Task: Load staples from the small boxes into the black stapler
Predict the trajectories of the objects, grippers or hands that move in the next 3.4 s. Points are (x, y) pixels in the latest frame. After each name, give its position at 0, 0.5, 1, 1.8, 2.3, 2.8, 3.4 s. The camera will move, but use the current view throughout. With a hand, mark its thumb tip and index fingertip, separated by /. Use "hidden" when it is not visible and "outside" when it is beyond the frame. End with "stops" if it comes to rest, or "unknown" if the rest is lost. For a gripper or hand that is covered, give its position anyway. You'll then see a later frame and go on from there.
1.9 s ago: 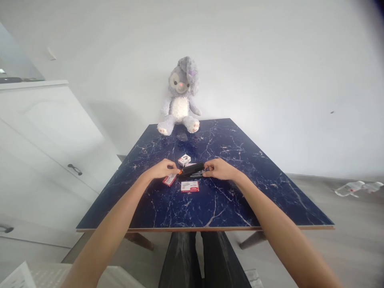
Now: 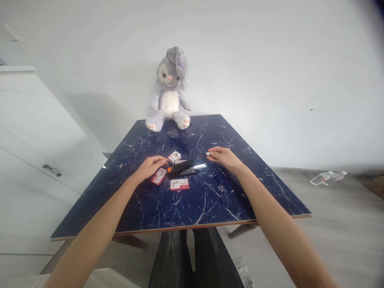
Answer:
small silver strip of staples: (208, 154) (208, 155) (196, 167) (197, 165) (201, 165) (206, 165) (201, 167)
left hand: (166, 161)/(168, 162) (166, 161)/(168, 162) (161, 158)/(164, 159) (156, 155)/(159, 157) (161, 159)/(163, 157) (170, 179)/(173, 165) (172, 179)/(173, 166)
right hand: (208, 154)/(209, 152) (206, 157)/(206, 155) (199, 167)/(198, 167) (196, 168)/(195, 166) (213, 159)/(211, 159) (209, 164)/(208, 162) (204, 167)/(205, 167)

